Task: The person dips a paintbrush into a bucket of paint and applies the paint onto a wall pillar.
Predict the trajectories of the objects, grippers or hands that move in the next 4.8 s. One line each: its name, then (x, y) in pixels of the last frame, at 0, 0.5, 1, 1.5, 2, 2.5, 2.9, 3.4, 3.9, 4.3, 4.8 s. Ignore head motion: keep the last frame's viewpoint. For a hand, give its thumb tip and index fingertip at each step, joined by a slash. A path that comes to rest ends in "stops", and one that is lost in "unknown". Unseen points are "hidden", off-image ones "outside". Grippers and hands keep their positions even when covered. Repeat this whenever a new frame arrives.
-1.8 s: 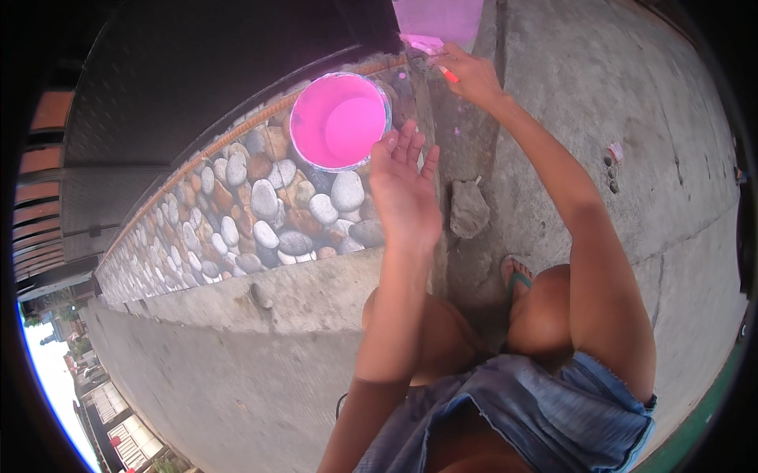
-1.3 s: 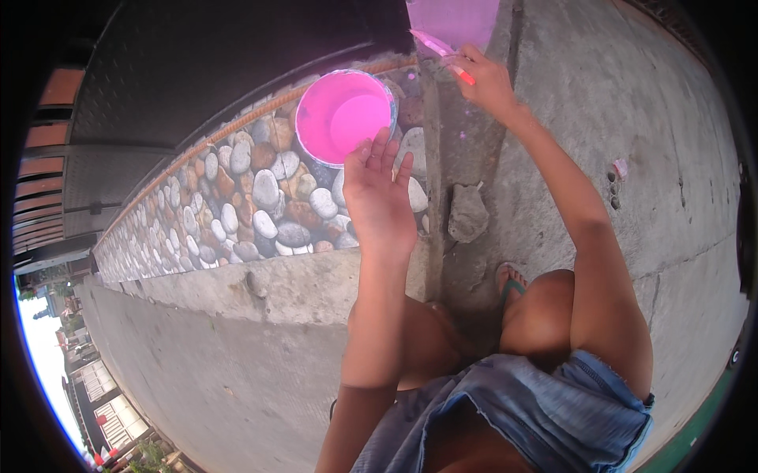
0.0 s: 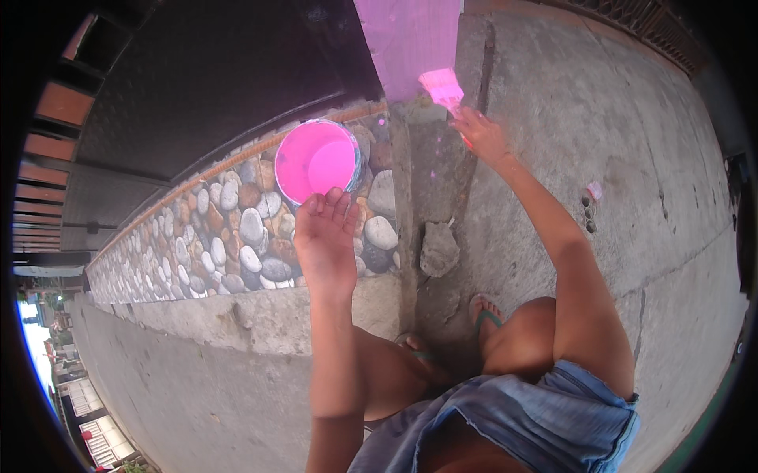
paintbrush with orange handle: (450, 102) (474, 45) (449, 123) (452, 97) (315, 172) (331, 159) (376, 121) (380, 133) (365, 163) (360, 183) (413, 106)
left hand: (309, 198)/(321, 195) (295, 260)/(317, 269) (335, 328)/(380, 343) (290, 318)/(352, 315) (460, 292)/(464, 285) (445, 268)/(444, 262) (456, 248)/(451, 253) (446, 275)/(448, 267) (437, 274)/(443, 268) stops
right hand: (467, 132)/(455, 122) (488, 78)/(475, 64) (463, 138)/(452, 130) (467, 113)/(455, 104) (322, 168)/(312, 162) (338, 162)/(333, 157) (387, 109)/(386, 105) (402, 125)/(395, 120) (390, 169)/(375, 154) (400, 198)/(372, 197) (432, 112)/(425, 103)

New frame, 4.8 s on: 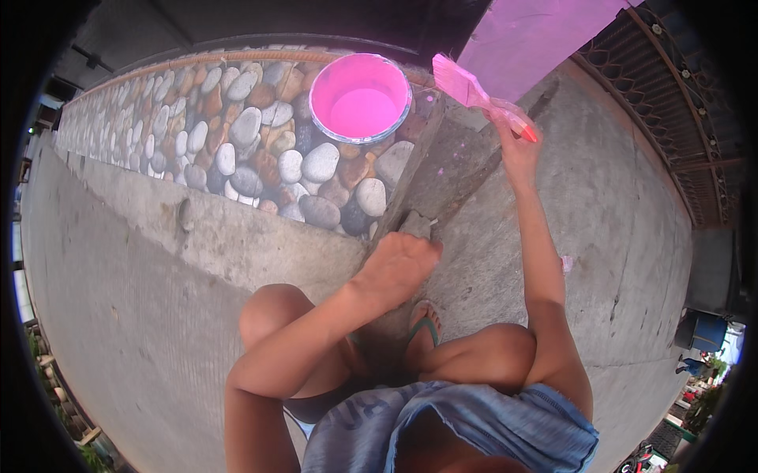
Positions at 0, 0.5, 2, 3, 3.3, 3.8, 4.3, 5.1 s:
paintbrush with orange handle: (480, 98) (481, 130) (484, 129) (484, 137) (498, 119) (510, 118) (512, 117) (458, 124)
left hand: (418, 262)/(432, 254) (423, 267)/(431, 248) (415, 270)/(421, 242) (414, 267)/(418, 245) (410, 269)/(415, 245) (411, 272)/(417, 245) (409, 270)/(413, 249) (403, 265)/(406, 244)
right hand: (493, 114)/(491, 103) (489, 138)/(483, 128) (494, 139)/(487, 131) (492, 146)/(486, 137) (507, 131)/(504, 120) (518, 129)/(513, 119) (516, 134)/(512, 122) (464, 129)/(461, 124)

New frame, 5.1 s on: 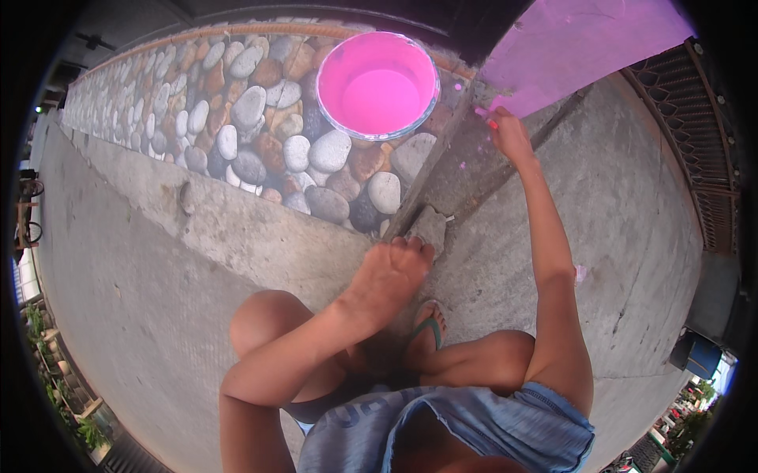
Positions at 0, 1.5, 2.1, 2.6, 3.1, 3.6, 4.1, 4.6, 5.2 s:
paintbrush with orange handle: (487, 117) (497, 105) (490, 109) (495, 108) (493, 100) (502, 102) (498, 108) (522, 108) (528, 112)
right hand: (493, 123)/(490, 117) (501, 121)/(499, 110) (493, 117)/(492, 108) (498, 115)/(496, 104) (497, 110)/(496, 101) (503, 114)/(503, 102) (504, 122)/(503, 109) (523, 124)/(523, 110) (529, 128)/(527, 115)

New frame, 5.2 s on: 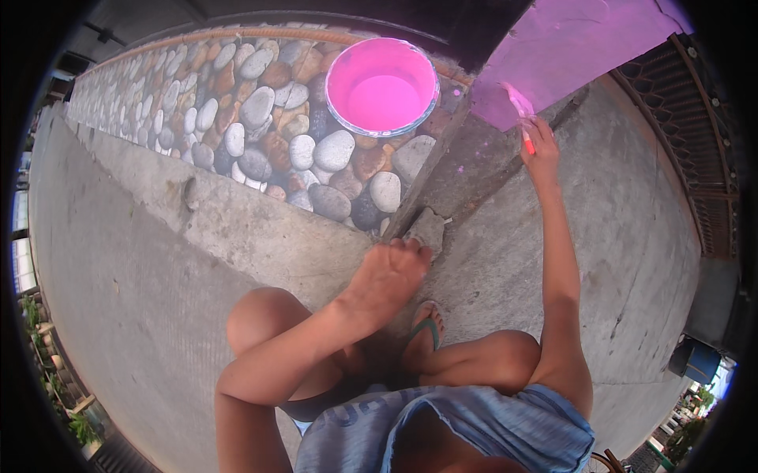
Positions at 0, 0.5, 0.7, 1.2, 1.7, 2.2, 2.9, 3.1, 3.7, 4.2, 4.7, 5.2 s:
paintbrush with orange handle: (522, 116) (538, 130) (525, 134) (540, 129) (494, 130) (490, 127) (489, 129) (486, 126) (504, 138) (508, 135) (629, 94) (542, 122)
right hand: (523, 131)/(521, 119) (536, 147)/(535, 135) (531, 149)/(526, 136) (542, 147)/(538, 135) (498, 138)/(493, 127) (495, 134)/(491, 125) (496, 136)/(491, 128) (493, 134)/(488, 125) (510, 145)/(505, 135) (516, 146)/(510, 138) (613, 122)/(616, 105) (551, 137)/(547, 124)

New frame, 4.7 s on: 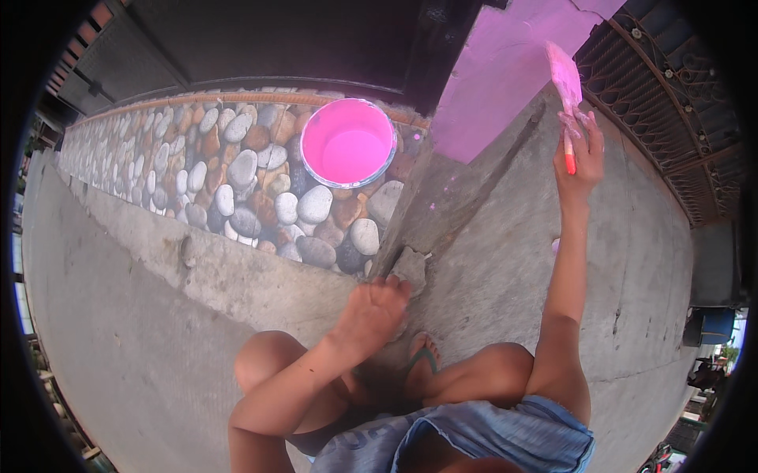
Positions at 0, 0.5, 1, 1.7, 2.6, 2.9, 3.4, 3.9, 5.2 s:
paintbrush with orange handle: (568, 102) (499, 148) (598, 43) (584, 52) (570, 92) hidden (587, 82) hidden hidden
left hand: (402, 312)/(401, 293) (407, 303)/(407, 279) (417, 289)/(415, 272) (425, 291)/(423, 269) (423, 284)/(419, 261) (421, 286)/(417, 263) (423, 279)/(417, 261) (423, 279)/(417, 256) (425, 280)/(419, 255)
right hand: (559, 132)/(557, 115) (510, 160)/(504, 149) (598, 84)/(596, 61) (576, 94)/(574, 65) (583, 106)/(576, 88) unknown

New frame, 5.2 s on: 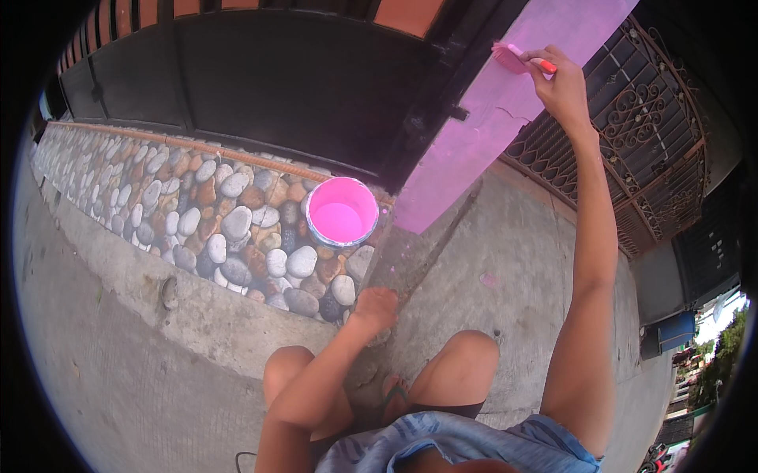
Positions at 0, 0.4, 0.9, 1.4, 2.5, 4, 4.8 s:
paintbrush with orange handle: (522, 60) (488, 106) (572, 7) (544, 92) (333, 207) (361, 235) (385, 216)
bucket of pink paint: (342, 212) (342, 212) (342, 212) (342, 212) (342, 212) (342, 212) (359, 216)
left hand: (395, 320)/(388, 301) (395, 316)/(388, 296) (389, 310)/(384, 296) (389, 308)/(382, 298) (339, 271)/(327, 257) (333, 240)/(325, 243) (327, 228)/(323, 234)
right hand: (530, 67)/(525, 57) (501, 114)/(494, 102) (574, 34)/(567, 17) (553, 105)/(548, 95) (342, 213)/(335, 208) (370, 234)/(367, 227) (391, 209)/(390, 211)

